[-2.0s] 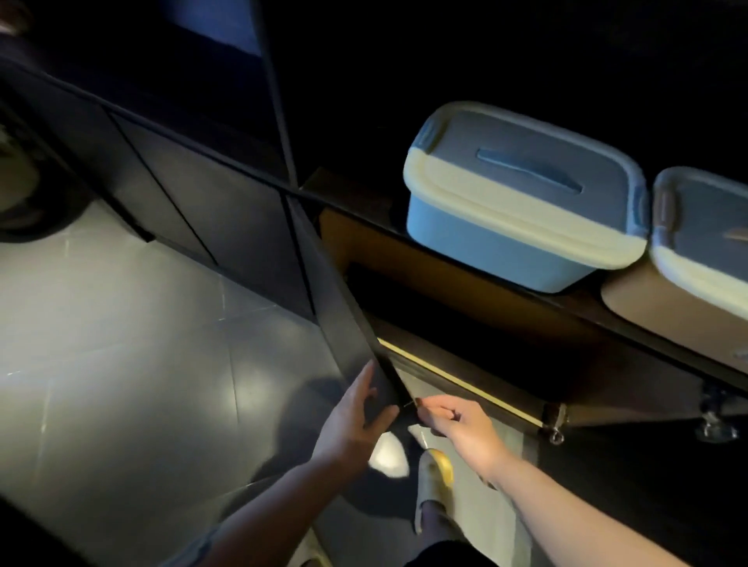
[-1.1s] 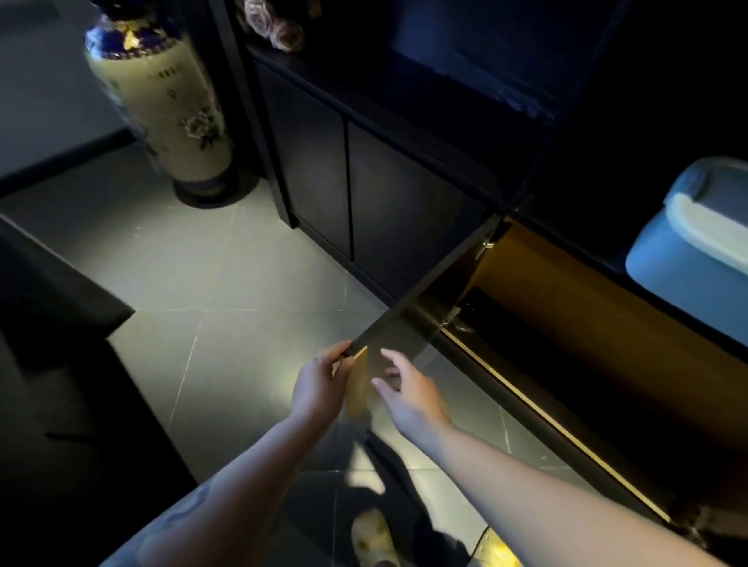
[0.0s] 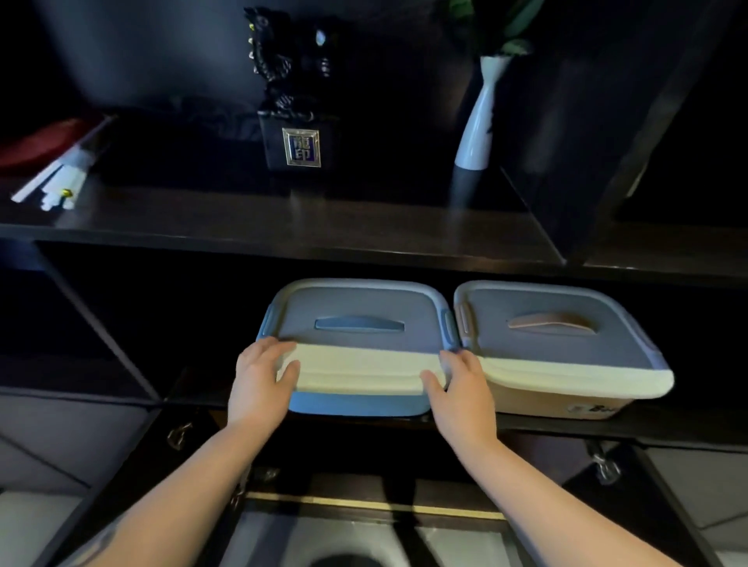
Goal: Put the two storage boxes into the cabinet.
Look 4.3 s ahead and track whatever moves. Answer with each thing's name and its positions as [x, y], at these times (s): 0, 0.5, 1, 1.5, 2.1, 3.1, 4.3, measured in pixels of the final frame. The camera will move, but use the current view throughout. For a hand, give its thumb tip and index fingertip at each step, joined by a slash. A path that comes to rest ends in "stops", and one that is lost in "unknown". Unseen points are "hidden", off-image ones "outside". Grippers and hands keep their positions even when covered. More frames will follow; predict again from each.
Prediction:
blue storage box with white lid: [359, 345] [346, 346] [360, 352] [353, 454] [339, 522] [358, 472] [349, 450]
left hand: [292, 361]/[290, 343] [268, 341]/[250, 333] [270, 338]/[257, 330] [245, 506]/[209, 443] [246, 538]/[224, 489] [307, 489]/[296, 461] [320, 505]/[315, 484]
right hand: [427, 370]/[438, 354] [390, 346]/[428, 327] [384, 353]/[415, 337] [401, 504]/[446, 446] [366, 542]/[397, 500] [377, 489]/[397, 473] [351, 505]/[356, 482]

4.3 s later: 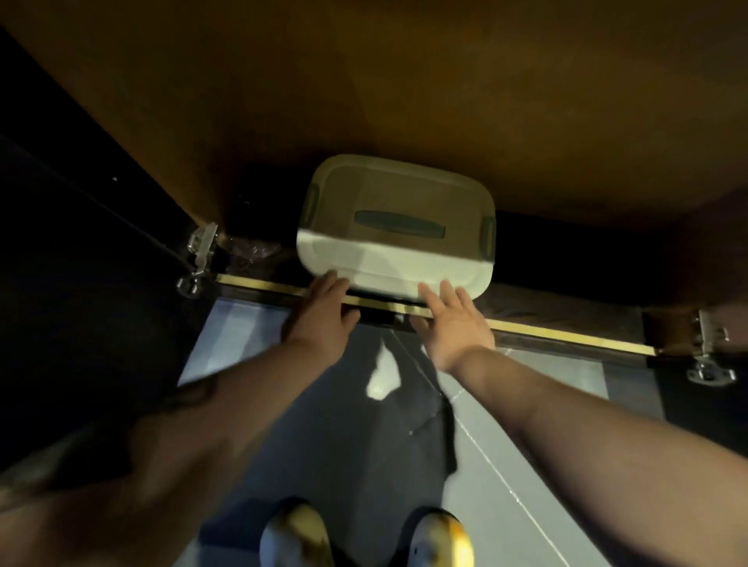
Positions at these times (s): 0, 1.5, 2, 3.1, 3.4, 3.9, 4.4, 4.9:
orange storage box with white lid: hidden hidden hidden hidden hidden outside [617, 321] [642, 298]

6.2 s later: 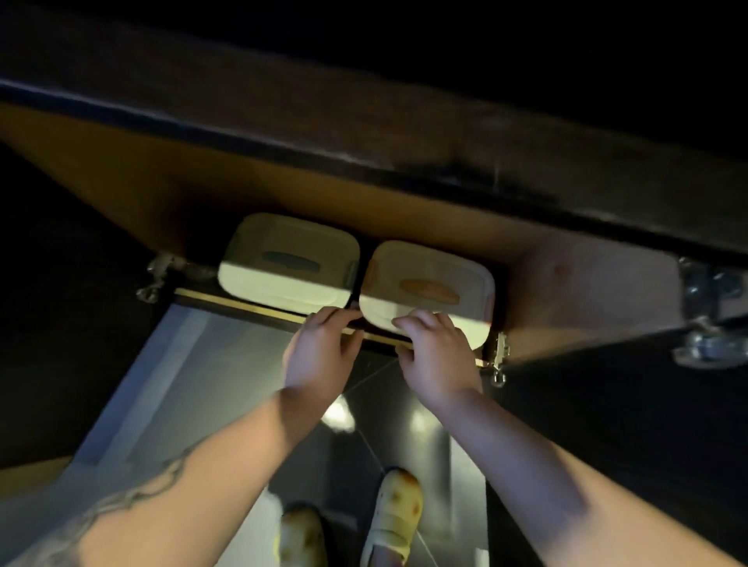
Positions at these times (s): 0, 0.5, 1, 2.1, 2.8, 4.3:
dark cabinet door: [58, 321] [58, 321] [58, 321] outside [29, 230] [60, 196]
dark cabinet door: [631, 433] [631, 433] [631, 433] [631, 433] [631, 433] [565, 436]
left hand: [359, 330]/[360, 311] outside unknown
right hand: [400, 345]/[393, 317] [58, 466]/[36, 375] unknown

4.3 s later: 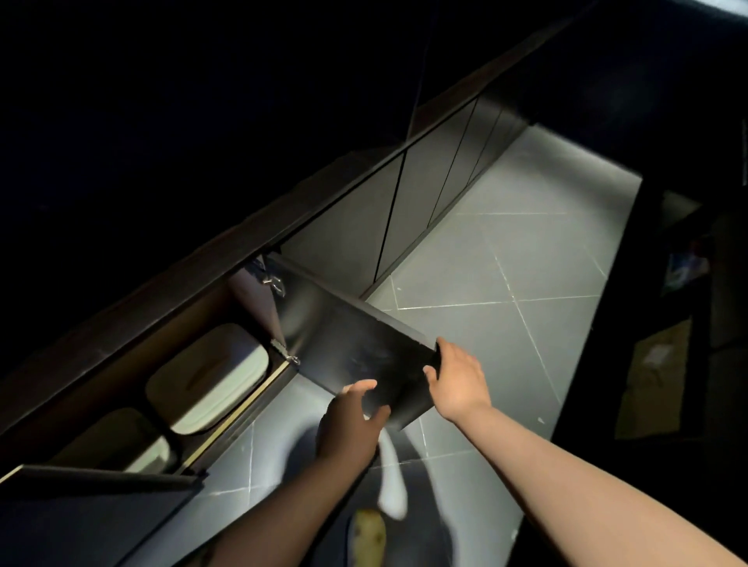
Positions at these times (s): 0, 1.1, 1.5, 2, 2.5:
dark cabinet door: [351, 341] [264, 363] [256, 339] [246, 350] [246, 344]
left hand: [385, 403]/[376, 377] [135, 525]/[130, 493] [44, 504]/[32, 530] [11, 482]/[31, 500] [0, 465]/[24, 477]
right hand: [430, 362]/[440, 341] [131, 508]/[141, 492] [88, 465]/[98, 462] [89, 512]/[53, 455] [72, 485]/[35, 426]

